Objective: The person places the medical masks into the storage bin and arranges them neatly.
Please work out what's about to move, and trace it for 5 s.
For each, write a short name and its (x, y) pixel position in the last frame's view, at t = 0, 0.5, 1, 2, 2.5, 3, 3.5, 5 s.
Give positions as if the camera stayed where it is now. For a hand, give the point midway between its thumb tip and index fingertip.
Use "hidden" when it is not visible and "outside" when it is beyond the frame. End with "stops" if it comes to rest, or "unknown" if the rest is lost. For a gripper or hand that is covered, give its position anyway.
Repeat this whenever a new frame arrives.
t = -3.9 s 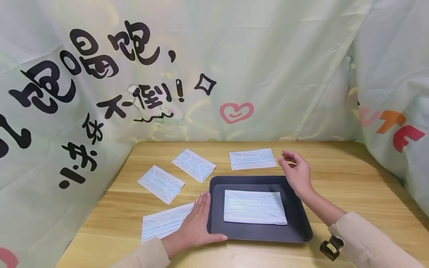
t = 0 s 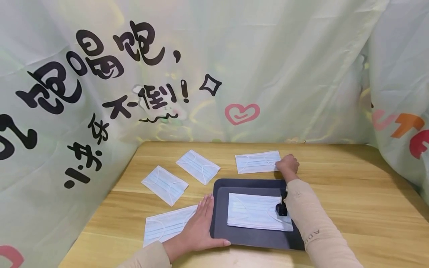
light blue medical mask: (259, 162) (258, 163) (259, 164) (261, 162) (261, 160) (264, 158) (269, 157) (270, 184)
right hand: (287, 164) (284, 164) (286, 165) (287, 161) (287, 154) (290, 152) (296, 150) (298, 176)

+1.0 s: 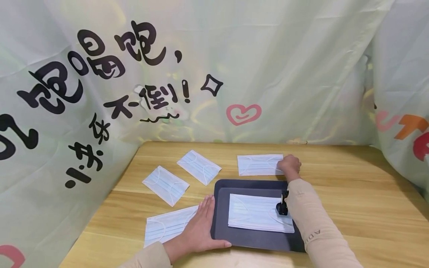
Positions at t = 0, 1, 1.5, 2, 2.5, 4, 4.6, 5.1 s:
light blue medical mask: (261, 165) (262, 163) (262, 160) (265, 159) (271, 158) (271, 185) (264, 200) (261, 206)
right hand: (287, 166) (288, 162) (288, 155) (292, 153) (297, 151) (300, 177) (293, 191) (288, 198)

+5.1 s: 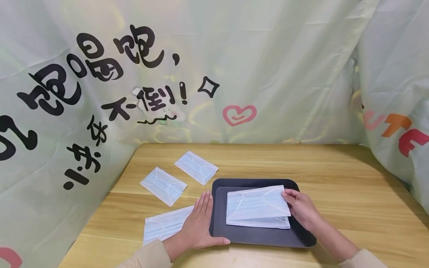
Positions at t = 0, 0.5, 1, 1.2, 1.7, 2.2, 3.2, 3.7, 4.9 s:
right hand: (283, 195) (287, 196) (290, 194) (291, 193) (299, 207) (303, 218) stops

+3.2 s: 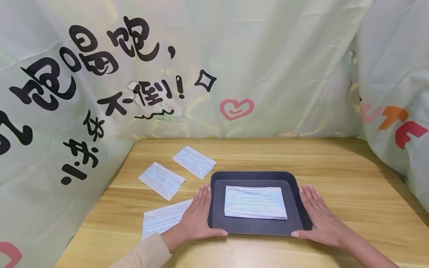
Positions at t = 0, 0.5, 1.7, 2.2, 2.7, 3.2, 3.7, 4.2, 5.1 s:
light blue medical mask: (169, 220) (169, 220) (169, 220) (173, 220) (172, 220) (173, 220) (173, 220) (172, 215) (172, 202)
left hand: (220, 210) (193, 197) (154, 210) (152, 214) (151, 218) (151, 220) (152, 216) (152, 207) (151, 197)

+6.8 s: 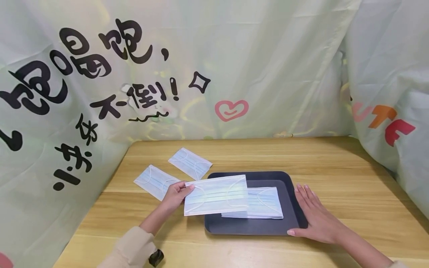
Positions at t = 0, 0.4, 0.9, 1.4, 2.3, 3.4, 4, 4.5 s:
light blue medical mask: (217, 195) (228, 195) (242, 195) (249, 197) (251, 201) stops
left hand: (198, 189) (209, 187) (223, 187) (231, 187) (233, 188) (209, 184) (192, 187) (180, 187)

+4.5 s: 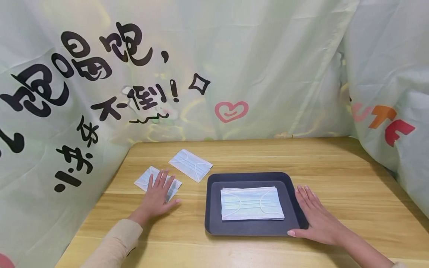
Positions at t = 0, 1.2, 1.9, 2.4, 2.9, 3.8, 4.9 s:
light blue medical mask: (157, 183) (161, 185) (162, 185) (160, 186) (161, 186) (169, 187) (167, 187)
left hand: (180, 188) (149, 177) (147, 181) (145, 187) (142, 187) (147, 189) (146, 189)

